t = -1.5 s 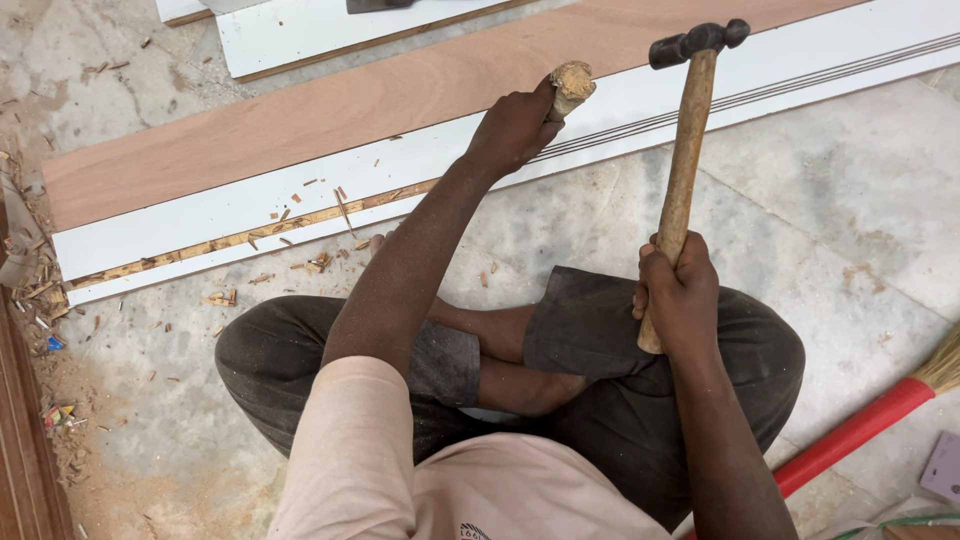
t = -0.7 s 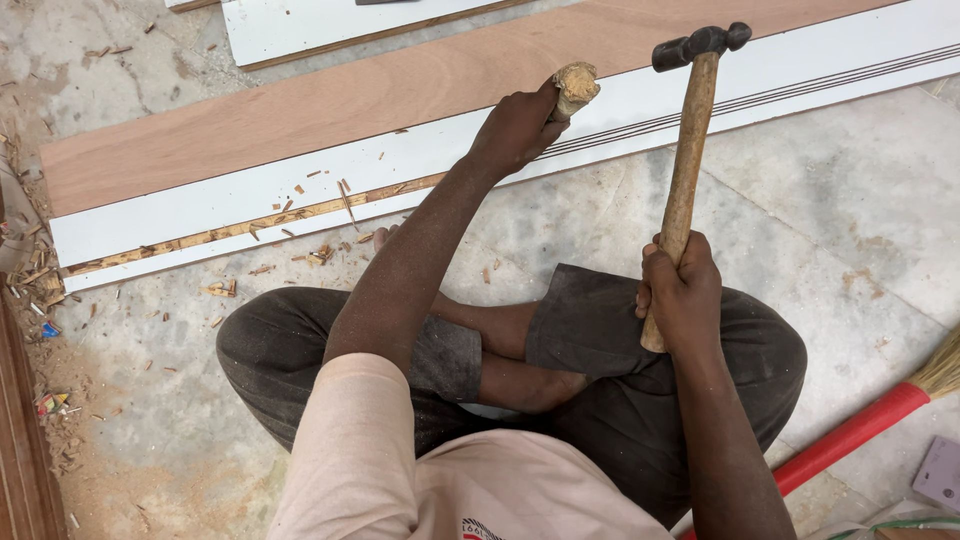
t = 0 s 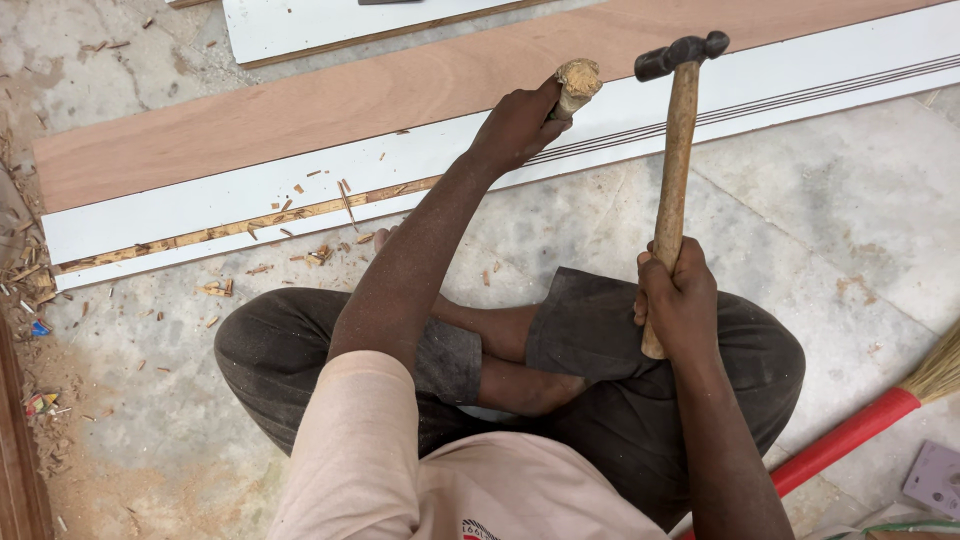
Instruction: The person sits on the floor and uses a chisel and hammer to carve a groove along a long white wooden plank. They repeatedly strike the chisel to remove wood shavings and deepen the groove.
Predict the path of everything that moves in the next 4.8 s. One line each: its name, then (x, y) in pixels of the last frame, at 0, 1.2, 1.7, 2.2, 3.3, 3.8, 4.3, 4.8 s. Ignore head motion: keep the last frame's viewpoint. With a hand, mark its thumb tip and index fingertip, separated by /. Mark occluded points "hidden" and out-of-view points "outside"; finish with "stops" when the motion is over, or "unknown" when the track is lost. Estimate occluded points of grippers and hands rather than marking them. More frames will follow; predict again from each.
left hand: (570, 123)/(560, 97) (570, 127)/(562, 96) (567, 127)/(560, 94) (582, 136)/(583, 99) (559, 120)/(549, 100) (564, 125)/(556, 104) (562, 114)/(551, 85) (566, 115)/(556, 79)

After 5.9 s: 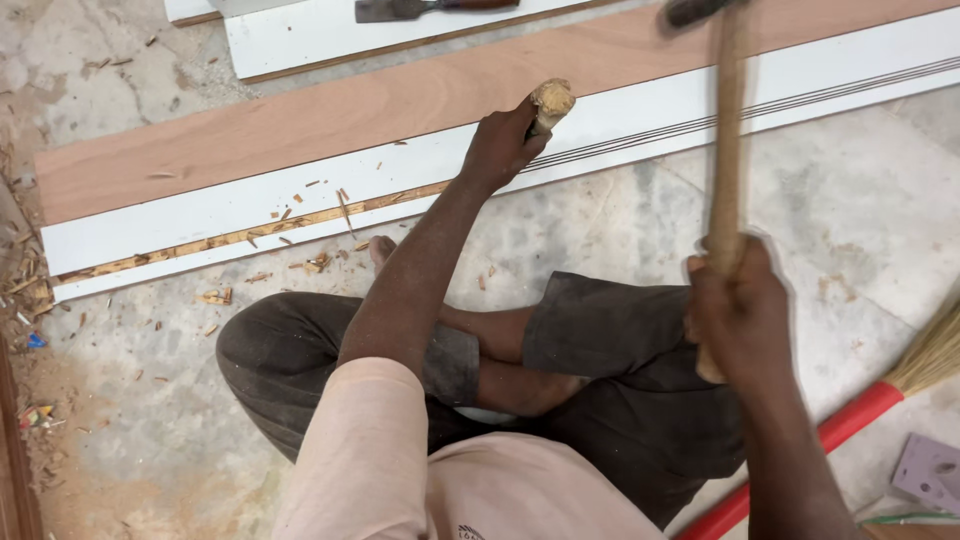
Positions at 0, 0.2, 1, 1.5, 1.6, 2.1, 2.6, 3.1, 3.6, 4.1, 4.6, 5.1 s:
ball-peen hammer with wooden handle: (727, 165) (867, 177) (678, 183) (673, 184) (671, 184) (666, 190) (666, 183) (611, 183) (679, 176) (676, 178) (669, 184) (668, 183)
chisel with battered pale handle: (540, 125) (544, 135) (522, 134) (521, 138) (521, 138) (519, 137) (528, 146) (524, 145) (521, 124) (531, 130) (534, 124) (537, 122)
left hand: (548, 136)/(542, 106) (549, 142)/(543, 110) (536, 139)/(524, 128) (535, 142)/(524, 132) (534, 142)/(524, 131) (533, 141)/(521, 132) (541, 150)/(529, 140) (537, 149)/(522, 142) (538, 129)/(521, 120) (548, 136)/(531, 132) (550, 131)/(539, 120) (551, 130)/(540, 119)
right hand: (691, 263)/(704, 261) (753, 251)/(774, 244) (642, 275)/(650, 268) (637, 275)/(646, 269) (636, 275)/(645, 269) (635, 281)/(643, 274) (640, 280)/(650, 269) (622, 271)/(645, 258) (652, 265)/(662, 256) (648, 270)/(658, 260) stops

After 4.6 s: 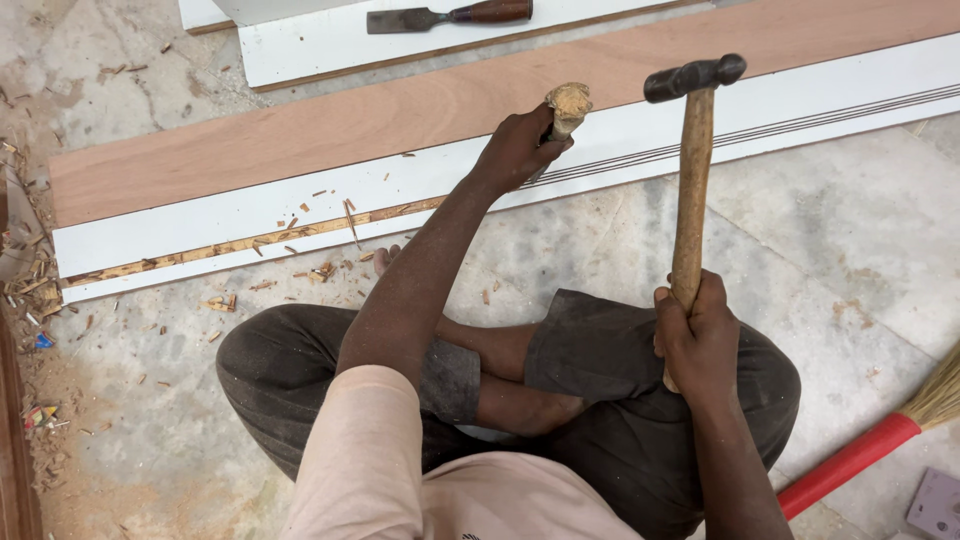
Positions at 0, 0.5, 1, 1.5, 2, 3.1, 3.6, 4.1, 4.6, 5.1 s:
ball-peen hammer with wooden handle: (691, 204) (689, 203) (689, 201) (646, 199) (663, 207) (711, 204) (852, 157) (722, 190) (728, 210) (714, 228)
chisel with battered pale handle: (555, 133) (558, 132) (561, 136) (562, 133) (564, 131) (543, 143) (550, 148) (564, 136) (604, 145) (606, 169)
left hand: (570, 142)/(560, 130) (572, 140)/(561, 128) (574, 142)/(563, 134) (576, 143)/(564, 131) (577, 142)/(564, 128) (560, 148)/(544, 138) (565, 152)/(548, 143) (574, 149)/(564, 127) (609, 140)/(617, 128) (624, 166)/(626, 161)
right hand: (660, 291)/(673, 282) (661, 289)/(674, 280) (662, 287)/(674, 278) (652, 290)/(673, 280) (662, 282)/(679, 277) (676, 293)/(687, 285) (714, 282)/(740, 272) (687, 285)/(699, 276) (689, 276)/(691, 275) (705, 291)/(707, 287)

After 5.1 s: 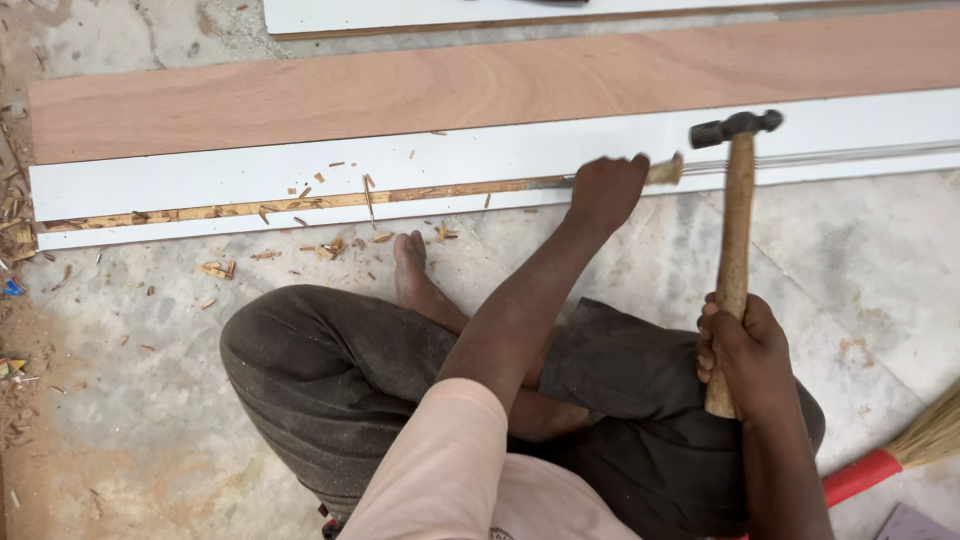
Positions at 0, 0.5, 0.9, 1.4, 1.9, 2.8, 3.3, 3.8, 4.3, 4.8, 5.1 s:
ball-peen hammer with wooden handle: (735, 247) (771, 241) (746, 238) (691, 264) (597, 294) (495, 395) (495, 395) (495, 395) (495, 395) (640, 270) (648, 266)
chisel with battered pale handle: (615, 175) (633, 167) (611, 164) (458, 192) (324, 209) (524, 343) (575, 248) (616, 172) (794, 230) (621, 141) (595, 91)
left hand: (633, 175)/(636, 170) (646, 170)/(653, 155) (624, 165)/(630, 148) (481, 186)/(481, 180) (360, 209)/(342, 177) (560, 334)/(582, 278) outside/(279, 535) outside (297, 400)/(254, 353) (657, 156)/(637, 97) (634, 91)/(613, 76)
right hand: (711, 308)/(711, 304) (727, 301)/(726, 298) (709, 304)/(711, 300) (691, 298)/(692, 300) (640, 321)/(657, 297) (564, 402)/(557, 328) unknown

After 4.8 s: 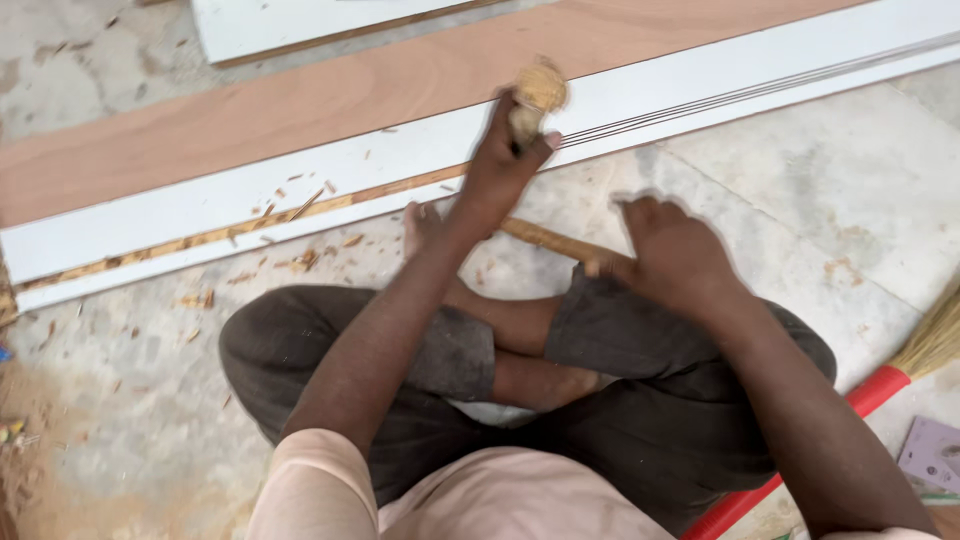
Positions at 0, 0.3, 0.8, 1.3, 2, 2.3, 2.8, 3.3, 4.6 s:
ball-peen hammer with wooden handle: (567, 247) (588, 241) (630, 198) (610, 209) (609, 210) (611, 209) (645, 165) (604, 168) (695, 138)
chisel with battered pale handle: (523, 127) (493, 84) (511, 93) (523, 101) (524, 105) (521, 103) (525, 105) (526, 106) (531, 112)
left hand: (558, 134)/(528, 82) (528, 76)/(508, 66) (535, 89)/(530, 83) (547, 99)/(541, 85) (547, 102)/(540, 89) (545, 103)/(540, 92) (540, 110)/(534, 103) (539, 112)/(530, 91) (544, 120)/(528, 101)
right hand: (599, 263)/(631, 206) (618, 276)/(637, 265) (616, 238)/(617, 243) (600, 244)/(603, 252) (598, 243)/(601, 253) (600, 243)/(602, 250) (627, 255)/(635, 234) (605, 234)/(618, 219) (641, 211)/(648, 200)

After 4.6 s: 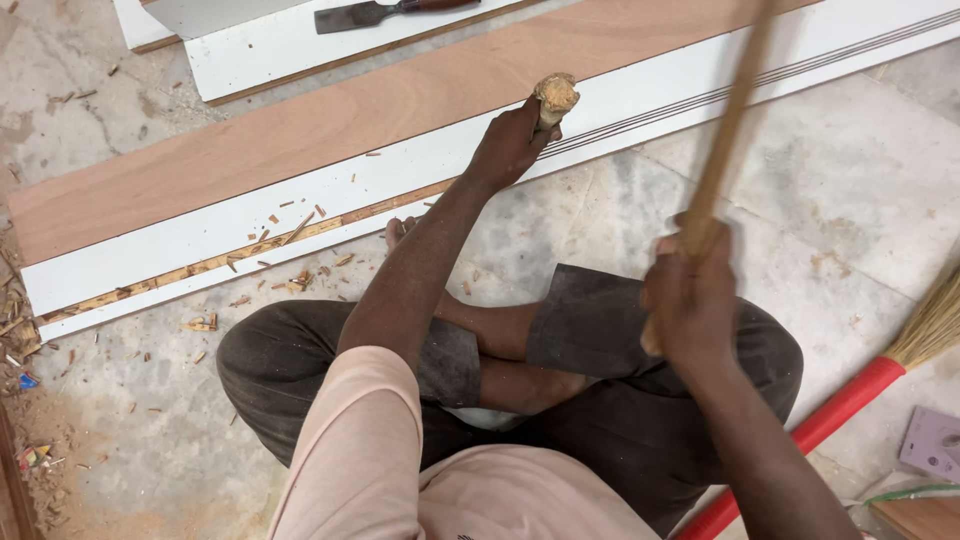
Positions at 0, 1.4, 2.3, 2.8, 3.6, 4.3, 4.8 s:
ball-peen hammer with wooden handle: (717, 165) (622, 194) (663, 175) (652, 173) (765, 175) (663, 176) (716, 164)
left hand: (557, 131)/(542, 111) (551, 136)/(532, 123) (556, 123)/(542, 114) (559, 125)/(545, 111) (568, 130)/(553, 113) (568, 131)/(557, 102) (567, 124)/(559, 88)
right hand: (657, 236)/(664, 223) (624, 253)/(640, 242) (640, 245)/(642, 237) (633, 246)/(638, 238) (692, 247)/(703, 228) (653, 236)/(657, 247) (688, 222)/(690, 228)

